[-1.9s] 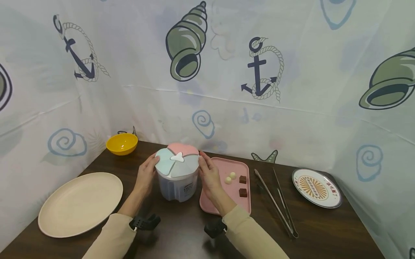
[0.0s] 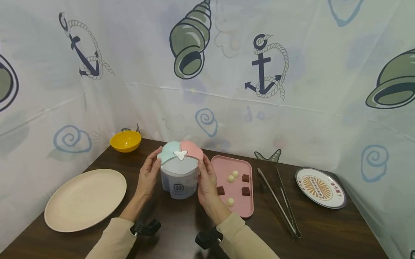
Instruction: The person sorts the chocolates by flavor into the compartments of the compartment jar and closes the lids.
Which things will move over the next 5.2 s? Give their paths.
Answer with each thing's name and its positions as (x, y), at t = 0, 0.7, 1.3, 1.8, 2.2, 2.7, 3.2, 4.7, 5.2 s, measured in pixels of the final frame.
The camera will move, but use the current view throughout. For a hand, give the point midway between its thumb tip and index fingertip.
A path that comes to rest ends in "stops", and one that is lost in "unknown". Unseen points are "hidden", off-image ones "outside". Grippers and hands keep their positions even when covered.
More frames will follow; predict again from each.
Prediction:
metal tongs: (283, 201) (283, 201) (283, 201) (283, 201) (283, 201) (283, 201) (283, 201) (272, 181) (247, 191)
right hand: (196, 158) (196, 158) (196, 158) (196, 158) (196, 158) (197, 158) (253, 167) (272, 192) (252, 197)

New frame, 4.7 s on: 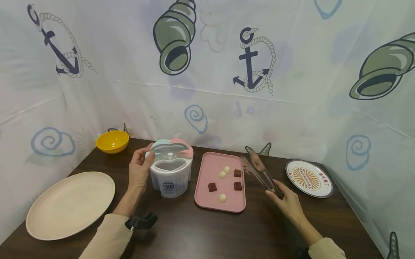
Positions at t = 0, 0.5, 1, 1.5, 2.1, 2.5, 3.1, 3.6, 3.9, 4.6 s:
metal tongs: (263, 175) (239, 187) (234, 186) (234, 185) (236, 184) (230, 170) (194, 162) (213, 158) (245, 173) (256, 185)
dark chocolate square: (212, 187) (212, 187) (212, 187) (212, 187) (214, 183) (207, 165) hidden hidden hidden hidden
right hand: (264, 186) (244, 193) (240, 192) (238, 191) (241, 191) (236, 180) (204, 173) (220, 171) (249, 182) (261, 192)

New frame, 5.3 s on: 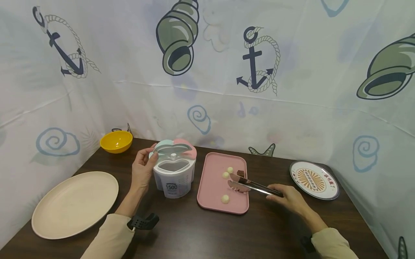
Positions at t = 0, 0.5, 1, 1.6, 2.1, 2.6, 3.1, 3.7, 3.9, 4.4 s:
metal tongs: (255, 186) (254, 186) (255, 186) (255, 182) (220, 162) (189, 162) (203, 158) (254, 177) (254, 179) (254, 181)
right hand: (261, 193) (261, 193) (261, 193) (261, 189) (230, 172) (199, 172) (211, 169) (258, 185) stops

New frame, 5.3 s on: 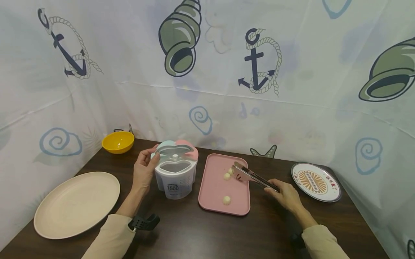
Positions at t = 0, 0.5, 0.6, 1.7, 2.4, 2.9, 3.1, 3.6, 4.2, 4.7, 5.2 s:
metal tongs: (255, 178) (246, 164) (241, 162) (193, 164) (252, 157) (273, 181) (275, 182) (278, 187) (283, 194) stops
dark chocolate square: (239, 175) (227, 157) (222, 156) hidden hidden hidden hidden hidden hidden hidden hidden
right hand: (260, 186) (251, 175) (247, 174) (204, 174) (251, 172) (274, 192) (277, 195) unknown

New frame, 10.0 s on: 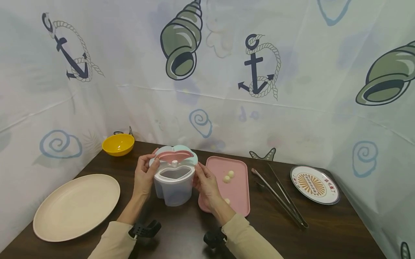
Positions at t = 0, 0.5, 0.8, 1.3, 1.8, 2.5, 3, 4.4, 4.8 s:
metal tongs: (283, 196) (283, 196) (283, 196) (279, 191) (276, 187) (253, 198) (248, 203) (232, 174) (204, 170)
white chocolate ball: (227, 201) (227, 201) (227, 201) (227, 201) (227, 201) (227, 201) (227, 201) (209, 164) (180, 162)
right hand: (189, 164) (220, 163) (262, 171) (278, 194) (278, 196) (259, 203) (255, 207) (238, 184) (213, 179)

